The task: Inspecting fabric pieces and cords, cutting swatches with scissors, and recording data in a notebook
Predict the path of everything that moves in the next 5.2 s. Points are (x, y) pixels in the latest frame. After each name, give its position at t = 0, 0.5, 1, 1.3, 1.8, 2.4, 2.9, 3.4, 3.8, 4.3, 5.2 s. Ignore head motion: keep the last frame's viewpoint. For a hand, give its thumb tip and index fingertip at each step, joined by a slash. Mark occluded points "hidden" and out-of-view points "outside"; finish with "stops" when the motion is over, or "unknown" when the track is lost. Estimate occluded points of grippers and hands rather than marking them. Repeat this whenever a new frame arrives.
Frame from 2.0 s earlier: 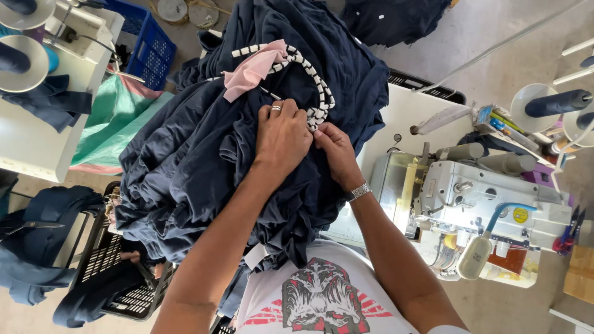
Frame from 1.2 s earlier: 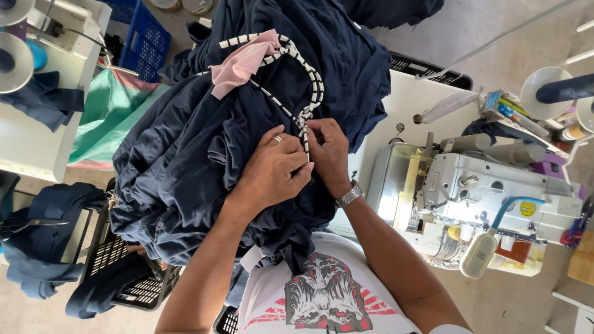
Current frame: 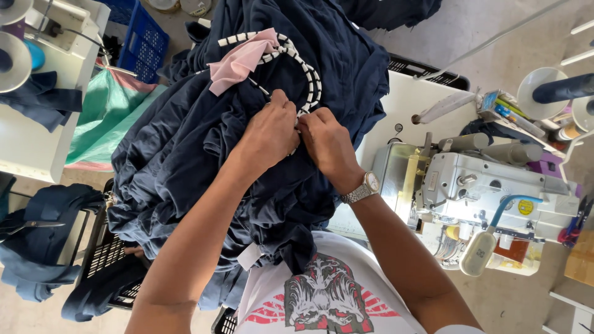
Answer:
left hand: (289, 132)/(288, 119) (293, 129)/(289, 119) (310, 130)/(297, 119) (305, 111)/(302, 112) (282, 102)/(279, 95) (292, 94)/(286, 82) (289, 115)/(296, 106) (292, 122)/(293, 101) (296, 124)/(295, 100) (294, 129)/(287, 113) (296, 120)/(291, 111)
right hand: (298, 125)/(298, 119) (310, 117)/(309, 113) (305, 133)/(313, 130) (303, 130)/(303, 120) (299, 136)/(297, 130) (305, 130)/(299, 131) (308, 121)/(302, 117) (305, 125)/(300, 123) (303, 126)/(300, 122) (314, 119)/(305, 115) (315, 107)/(311, 100)

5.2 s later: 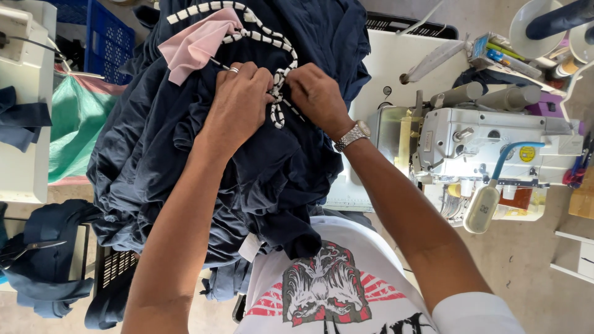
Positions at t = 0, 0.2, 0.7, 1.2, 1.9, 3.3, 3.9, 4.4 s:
black-and-white striped cord with pink tag: (278, 82) (282, 80) (280, 86) (275, 84) (288, 89) (285, 93) (284, 94) (288, 85)
metal tweezers: hidden hidden hidden (525, 196) (443, 254) (290, 104) (289, 105) (292, 97)
left hand: (273, 99)/(265, 90) (275, 97)/(268, 89) (272, 105)/(269, 88) (265, 103)/(260, 86) (278, 103)/(275, 95) (274, 103)/(282, 98) (276, 103)/(283, 97) (280, 99)/(280, 86)
right hand: (291, 81)/(284, 74) (287, 96)/(282, 87) (361, 209)/(352, 201) (517, 201)/(529, 192) (429, 262)/(423, 256) (294, 110)/(301, 118) (295, 110)/(299, 115) (295, 99)/(287, 105)

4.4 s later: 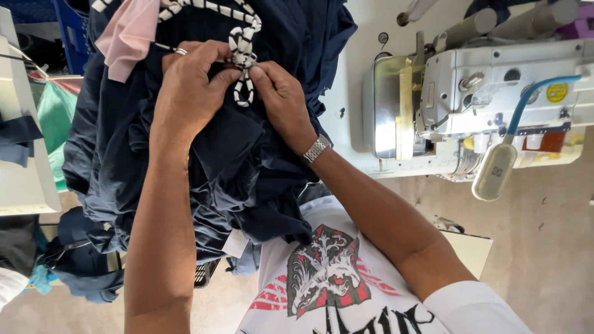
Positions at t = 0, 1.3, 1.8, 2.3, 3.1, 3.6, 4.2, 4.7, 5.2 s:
black-and-white striped cord with pink tag: (242, 54) (253, 40) (255, 40) (249, 45) (245, 51) (237, 45) (245, 36) (231, 57) (238, 67)
metal tweezers: (251, 67) (287, 66) (326, 64) (264, 71) (270, 86) (262, 78) (304, 6) outside hidden
left hand: (237, 73)/(233, 56) (244, 58)/(238, 59) (242, 57)/(239, 55) (223, 66)/(218, 35) (224, 51)/(228, 62) (200, 38)/(215, 55) (213, 59)/(217, 30) (222, 83)/(234, 40) (223, 70)/(230, 75)
right hand: (253, 70)/(248, 78) (266, 78)/(272, 69) (341, 43)/(317, 64) (243, 68)/(245, 58) (260, 97)/(252, 81) (242, 82)/(244, 69) outside/(270, 17) unknown

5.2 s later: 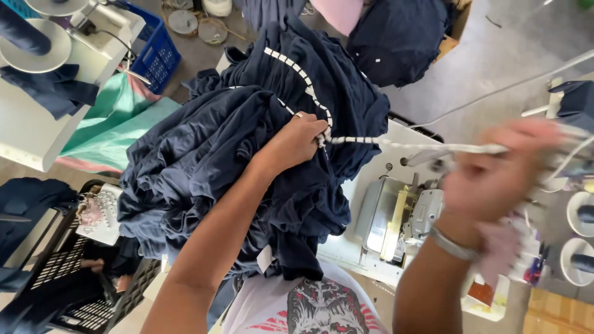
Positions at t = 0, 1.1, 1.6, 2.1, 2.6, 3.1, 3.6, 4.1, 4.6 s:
black-and-white striped cord with pink tag: (332, 138) (298, 136) (310, 152) (356, 178) (353, 192) (343, 188) (334, 194) (327, 172) (324, 149)
metal tweezers: hidden (355, 191) (347, 184) (356, 247) (451, 306) hidden hidden hidden hidden
left hand: (312, 135)/(316, 140) (316, 98)/(292, 62) (315, 175)/(308, 173) (367, 310)/(360, 315) (372, 296)/(373, 276) (375, 289)/(375, 275) (294, 139)/(309, 132) (302, 139)/(298, 138) (301, 136)/(297, 136)
right hand: (525, 132)/(516, 133) (342, 180)/(339, 176) (335, 178)/(331, 184) (352, 249)/(347, 234) (465, 321)/(459, 312) (482, 292)/(466, 280) (369, 243)/(354, 246) (355, 208)/(347, 223) (378, 151)/(368, 148)

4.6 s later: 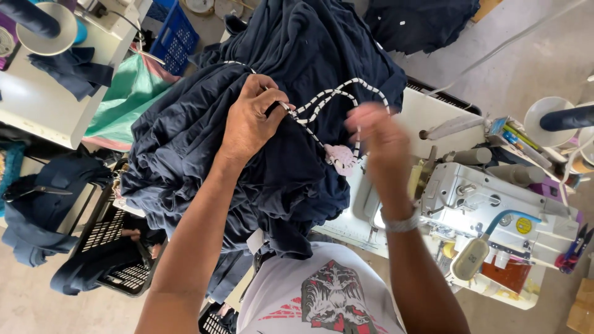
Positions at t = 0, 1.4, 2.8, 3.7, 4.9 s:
black-and-white striped cord with pink tag: (304, 116) (355, 201) (373, 192) (342, 190) (362, 188)
left hand: (289, 105)/(284, 104) (352, 208)/(348, 219) (366, 172)/(370, 168) (348, 128)/(355, 133) (318, 150)/(309, 169)
right hand: (367, 117)/(359, 114) (351, 214)/(353, 222) (393, 200)/(381, 195) (348, 205)/(339, 203) (362, 200)/(359, 200)

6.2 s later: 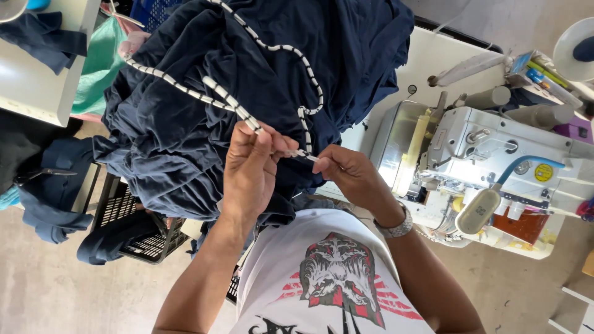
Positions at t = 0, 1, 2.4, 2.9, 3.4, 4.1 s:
black-and-white striped cord with pink tag: (299, 148) (319, 135) (347, 132) (359, 125) (343, 129) (350, 135)
thread snips: outside outside outside outside (531, 177) (378, 143)
left hand: (262, 135)/(268, 133) (267, 174)/(277, 181) (310, 152)/(325, 142) (328, 134)/(341, 128) (337, 146)/(330, 142) (332, 169)/(324, 178)
right hand: (319, 155)/(314, 168) (374, 82)/(360, 87) (373, 207)/(362, 201) outside unknown

